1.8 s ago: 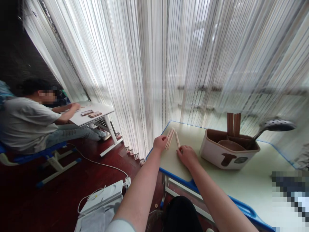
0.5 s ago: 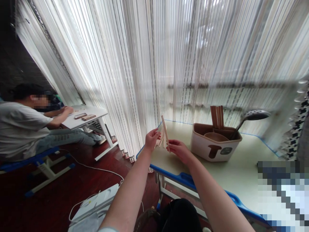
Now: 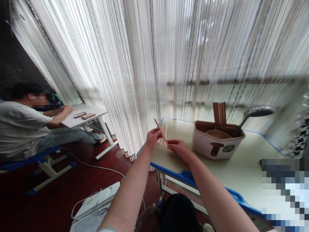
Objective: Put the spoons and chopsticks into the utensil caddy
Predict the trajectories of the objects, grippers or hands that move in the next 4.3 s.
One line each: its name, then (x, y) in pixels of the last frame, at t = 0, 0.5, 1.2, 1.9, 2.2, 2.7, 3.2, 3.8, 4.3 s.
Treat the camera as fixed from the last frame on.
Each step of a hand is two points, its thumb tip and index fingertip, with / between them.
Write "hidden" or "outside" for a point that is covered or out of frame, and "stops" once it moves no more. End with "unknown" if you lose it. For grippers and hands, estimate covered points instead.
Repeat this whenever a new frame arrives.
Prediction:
light wooden chopstick: (162, 133) (165, 129) (210, 104) (224, 111) (220, 114) (215, 119) (218, 123) (217, 132) (213, 131)
left hand: (161, 131)/(161, 130) (166, 128)/(166, 127) (214, 94)/(209, 93) (236, 106)/(231, 103) (233, 106)/(225, 107) (222, 105)/(217, 105) (224, 106)/(221, 103) (227, 111)/(221, 109) (217, 116)/(213, 114)
right hand: (168, 145)/(166, 142) (171, 140)/(169, 141) (219, 120)/(215, 117) (226, 128)/(223, 126) (225, 128)/(221, 126) (221, 131)/(217, 130) (219, 130)/(216, 132) (218, 131)/(215, 133) (216, 133)/(213, 134)

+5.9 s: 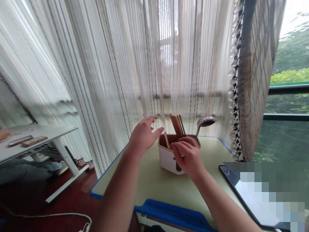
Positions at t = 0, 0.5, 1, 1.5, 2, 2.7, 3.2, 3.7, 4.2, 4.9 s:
light wooden chopstick: (168, 142) (179, 158) stops
light wooden chopstick: hidden hidden (139, 149) (142, 151) (146, 139) (158, 149) (154, 144) (162, 145) (179, 141) (190, 127)
left hand: (163, 130)/(158, 119) (139, 156)/(141, 154) (136, 156)/(139, 155) (139, 157)/(141, 157) (142, 148)/(143, 146) (149, 152)/(149, 146) (134, 149)/(131, 142) (145, 149)/(146, 144) (159, 150)/(162, 146) (176, 140)/(177, 139)
right hand: (176, 151)/(172, 147) (156, 173)/(151, 172) (157, 177)/(151, 176) (161, 166)/(155, 162) (165, 163)/(159, 157) (173, 153)/(173, 147) (176, 151)/(177, 146) (184, 148)/(186, 143) (199, 137)/(200, 135) (189, 136)/(186, 132)

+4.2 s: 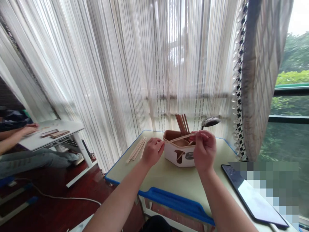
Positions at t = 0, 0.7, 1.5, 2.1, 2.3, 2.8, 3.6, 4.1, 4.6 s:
light wooden chopstick: (180, 154) (180, 154) (180, 154) (180, 154) (180, 154) (195, 141) (183, 138) (177, 138) (174, 137)
light wooden chopstick: (182, 138) (193, 126) (193, 131) (189, 133) (186, 134) (171, 129) (168, 135) stops
left hand: (163, 146)/(166, 142) (179, 137)/(180, 137) (183, 142)/(184, 139) (180, 141)/(181, 141) (181, 141)/(182, 140) (171, 137)/(171, 137) (170, 134)/(169, 128) (172, 136)/(173, 132) (170, 136)/(170, 134)
right hand: (198, 135)/(200, 133) (191, 133)/(188, 131) (185, 136)/(183, 132) (192, 135)/(189, 132) (190, 135)/(187, 134) (196, 135)/(198, 129) (183, 139)/(182, 131) (178, 141)/(175, 136) (175, 142)/(174, 137)

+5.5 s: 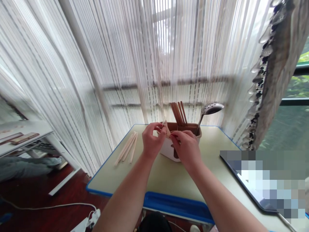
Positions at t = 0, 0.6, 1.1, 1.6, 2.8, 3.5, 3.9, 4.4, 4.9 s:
light wooden chopstick: (165, 129) (165, 131) (166, 130) (167, 127) (169, 129) (193, 132) stops
light wooden chopstick: hidden hidden hidden hidden hidden hidden (132, 145) (141, 140) (154, 134)
left hand: (164, 128)/(163, 126) (163, 126)/(164, 123) (164, 126)/(162, 122) (167, 127)/(166, 117) (159, 126)/(158, 118) (141, 144)/(142, 139) (134, 150)/(137, 150) unknown
right hand: (173, 136)/(171, 135) (173, 138)/(169, 134) (172, 140)/(169, 135) (171, 140)/(169, 134) (171, 141)/(170, 132) (172, 146)/(170, 142) (162, 159)/(157, 153) (159, 159)/(155, 155) (167, 145)/(165, 141)

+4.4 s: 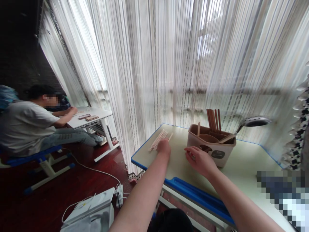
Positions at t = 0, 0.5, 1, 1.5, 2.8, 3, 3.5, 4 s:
light wooden chopstick: (173, 136) (186, 133) (207, 140) (213, 140) (222, 132) (221, 135) (216, 130) (203, 126)
right hand: (188, 153)/(184, 150) (199, 144)/(196, 141) (204, 140)/(201, 140) (213, 140)/(211, 139) (241, 133)/(239, 127) (236, 133)/(232, 129) (222, 133)/(217, 130) (211, 140)/(207, 127)

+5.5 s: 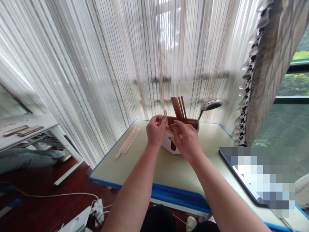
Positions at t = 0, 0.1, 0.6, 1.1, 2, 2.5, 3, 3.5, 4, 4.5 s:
light wooden chopstick: (168, 131) (169, 131) (173, 132) (176, 131) (175, 128) stops
light wooden chopstick: hidden hidden hidden hidden hidden hidden (129, 138) (130, 139) (130, 140) (145, 139)
white and brown utensil caddy: (178, 135) (178, 135) (181, 136) (185, 141) stops
left hand: (164, 119)/(163, 117) (165, 119)/(163, 117) (171, 121)/(169, 123) (176, 123)/(175, 123) (172, 122)/(171, 127) (162, 118)/(164, 116) (121, 143)/(121, 139) (133, 149)/(134, 149) (130, 149)/(132, 148) (134, 147)/(136, 147)
right hand: (177, 131)/(174, 121) (176, 131)/(174, 121) (181, 132)/(178, 137) (188, 126)/(186, 129) (181, 126)/(179, 125) (184, 127)/(182, 120) (149, 155)/(144, 151) (150, 155)/(147, 154) (150, 157)/(147, 155) (151, 151)/(151, 144)

